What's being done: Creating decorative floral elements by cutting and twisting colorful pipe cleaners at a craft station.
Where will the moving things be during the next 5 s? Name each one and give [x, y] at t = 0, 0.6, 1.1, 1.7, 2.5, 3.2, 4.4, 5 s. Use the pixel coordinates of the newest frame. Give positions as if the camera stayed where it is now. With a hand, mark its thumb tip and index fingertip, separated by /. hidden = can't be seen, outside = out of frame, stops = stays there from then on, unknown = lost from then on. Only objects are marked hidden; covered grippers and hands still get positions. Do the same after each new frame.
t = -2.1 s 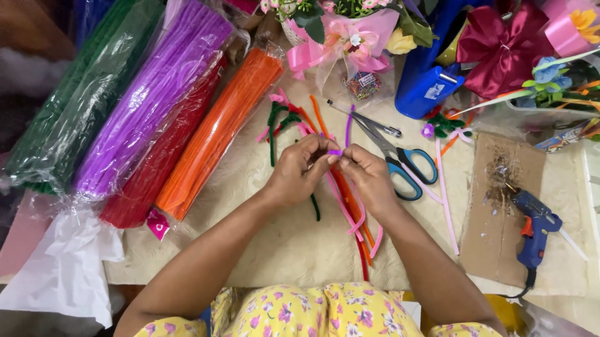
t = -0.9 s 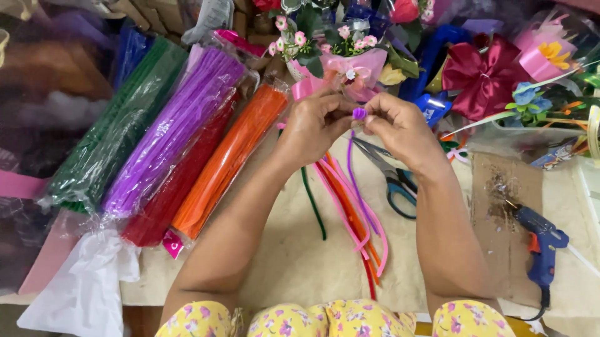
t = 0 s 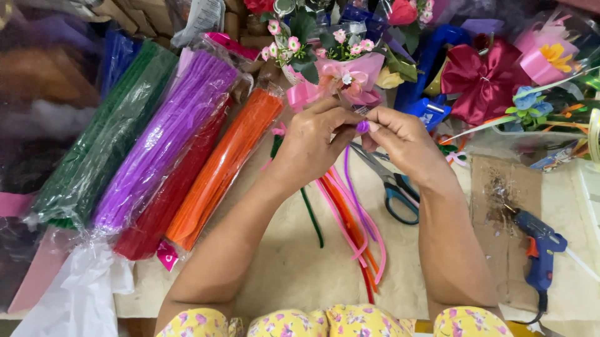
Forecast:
left hand: [354, 128]/[362, 118] [364, 130]/[368, 116] [359, 118]/[359, 108] [357, 113]/[361, 107] [363, 122]/[368, 112] [361, 111]/[361, 102] [365, 115]/[365, 107] [366, 126]/[364, 109]
right hand: [368, 125]/[358, 135] [377, 127]/[367, 133] [369, 121]/[369, 118] [370, 122]/[370, 118] [376, 114]/[368, 121] [371, 114]/[372, 116] [378, 115]/[372, 120] [368, 121]/[369, 120]

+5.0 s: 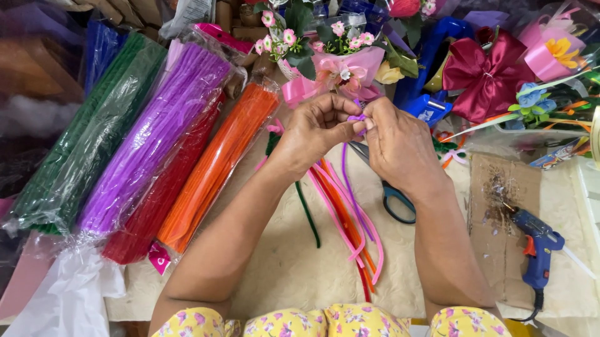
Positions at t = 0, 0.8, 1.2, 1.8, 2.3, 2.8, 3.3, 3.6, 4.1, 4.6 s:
small purple pipe cleaner flower: [359, 122] [349, 132] [346, 134] [343, 133] [357, 116] [348, 126] [361, 118] [355, 105] [358, 111] [355, 115]
left hand: [365, 125]/[362, 107] [346, 121]/[350, 114] [341, 121]/[344, 120] [337, 119]/[341, 117] [349, 108]/[357, 104] [339, 116]/[346, 117] [358, 111]/[368, 105] [347, 102]/[354, 90] [352, 108]/[360, 96] [347, 111]/[354, 103]
right hand: [367, 119]/[368, 118] [353, 126]/[361, 131] [353, 126]/[356, 132] [343, 123]/[347, 125] [368, 116]/[366, 113] [355, 124]/[356, 121] [373, 115]/[369, 117] [371, 108]/[364, 119] [361, 114]/[360, 121] [361, 118]/[359, 124]

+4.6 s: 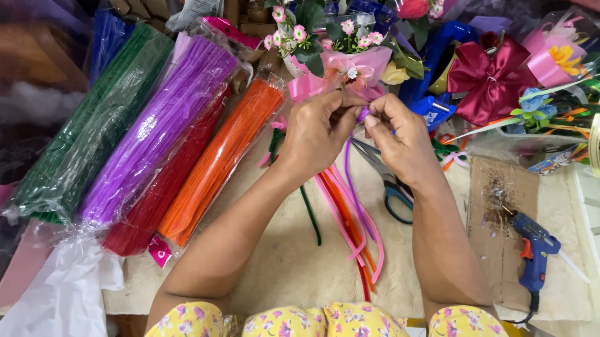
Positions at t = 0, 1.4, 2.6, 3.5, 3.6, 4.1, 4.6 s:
small purple pipe cleaner flower: [363, 113] [362, 107] [364, 114] [358, 112] [361, 110] [365, 109] [383, 112]
left hand: [355, 109]/[363, 101] [351, 109]/[360, 93] [360, 107]/[358, 104] [359, 101]/[361, 103] [362, 99]/[364, 98] [366, 107]/[369, 99] [369, 101]/[381, 94]
right hand: [368, 117]/[365, 122] [380, 107]/[376, 109] [374, 112]/[369, 114] [371, 109]/[367, 113] [372, 108]/[369, 110] [379, 109]/[360, 103] [386, 113]/[375, 122]

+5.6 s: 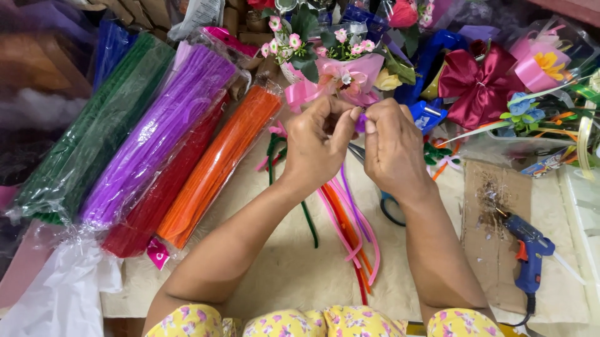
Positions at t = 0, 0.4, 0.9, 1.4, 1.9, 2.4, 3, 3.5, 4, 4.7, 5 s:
small purple pipe cleaner flower: [362, 123] [361, 115] [362, 112] [357, 119] [369, 112] [366, 118] [366, 106] [367, 106] [370, 120] stops
left hand: [355, 110]/[358, 113] [357, 106]/[363, 97] [361, 121]/[360, 112] [356, 108]/[358, 108] [360, 109]/[365, 98] [355, 114]/[362, 104] [357, 106]/[358, 94] [366, 113]/[365, 99] [369, 124]/[372, 111] [364, 128]/[367, 112] [369, 123]/[371, 111]
right hand: [370, 120]/[366, 122] [376, 116]/[368, 113] [365, 124]/[365, 126] [366, 123]/[363, 126] [377, 115]/[370, 121] [369, 123]/[363, 131] [365, 122]/[365, 124] [373, 112]/[365, 117] [377, 127]/[371, 133] stops

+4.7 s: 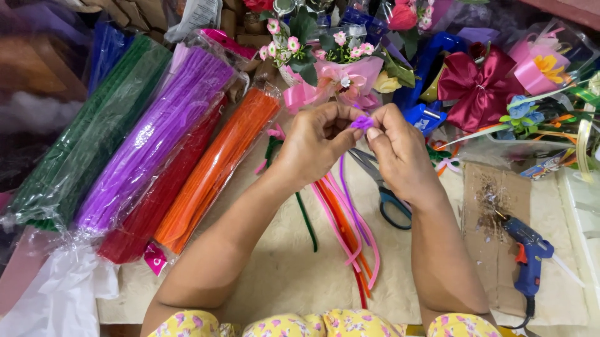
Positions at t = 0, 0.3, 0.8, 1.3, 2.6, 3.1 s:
left hand: [364, 132]/[367, 116] [370, 128]/[372, 115] [356, 118]/[361, 117] [365, 124]/[364, 113] [374, 125]/[369, 111] [373, 130]/[375, 123]
right hand: [374, 128]/[370, 133] [377, 131]/[373, 136] [366, 130]/[366, 130] [379, 127]/[374, 129] [384, 115]/[377, 123] [377, 125]/[368, 128]

